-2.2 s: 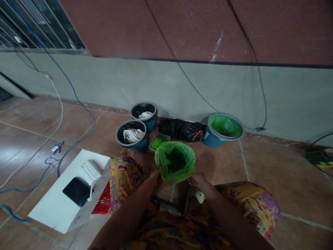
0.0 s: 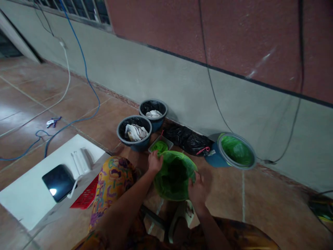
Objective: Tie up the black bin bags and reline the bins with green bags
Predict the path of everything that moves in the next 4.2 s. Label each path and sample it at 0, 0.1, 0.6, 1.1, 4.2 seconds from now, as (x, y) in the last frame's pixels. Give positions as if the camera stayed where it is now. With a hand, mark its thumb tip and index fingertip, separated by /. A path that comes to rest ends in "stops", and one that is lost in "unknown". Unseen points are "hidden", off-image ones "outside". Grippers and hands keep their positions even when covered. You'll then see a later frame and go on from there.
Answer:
left hand: (161, 156)/(158, 151) (167, 156)/(168, 148) (174, 154)/(173, 155) (168, 150)/(166, 155) (171, 171)/(172, 172)
right hand: (193, 178)/(194, 172) (188, 172)/(188, 163) unknown

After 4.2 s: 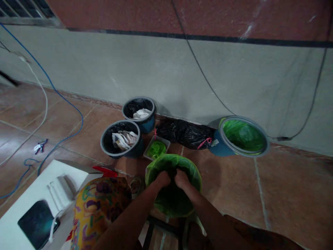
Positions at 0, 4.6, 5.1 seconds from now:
green bin bag: (173, 185) (199, 163) (198, 166)
empty blue plastic bin: (173, 187) (198, 166) (197, 168)
left hand: (171, 177)/(172, 178) (206, 174)/(200, 177) (224, 145)/(219, 149)

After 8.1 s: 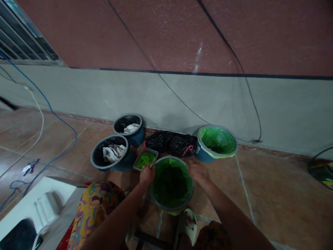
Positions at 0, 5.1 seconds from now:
left hand: (154, 167)/(152, 165) (94, 157)/(90, 155)
right hand: (187, 169)/(187, 165) (125, 153)/(129, 153)

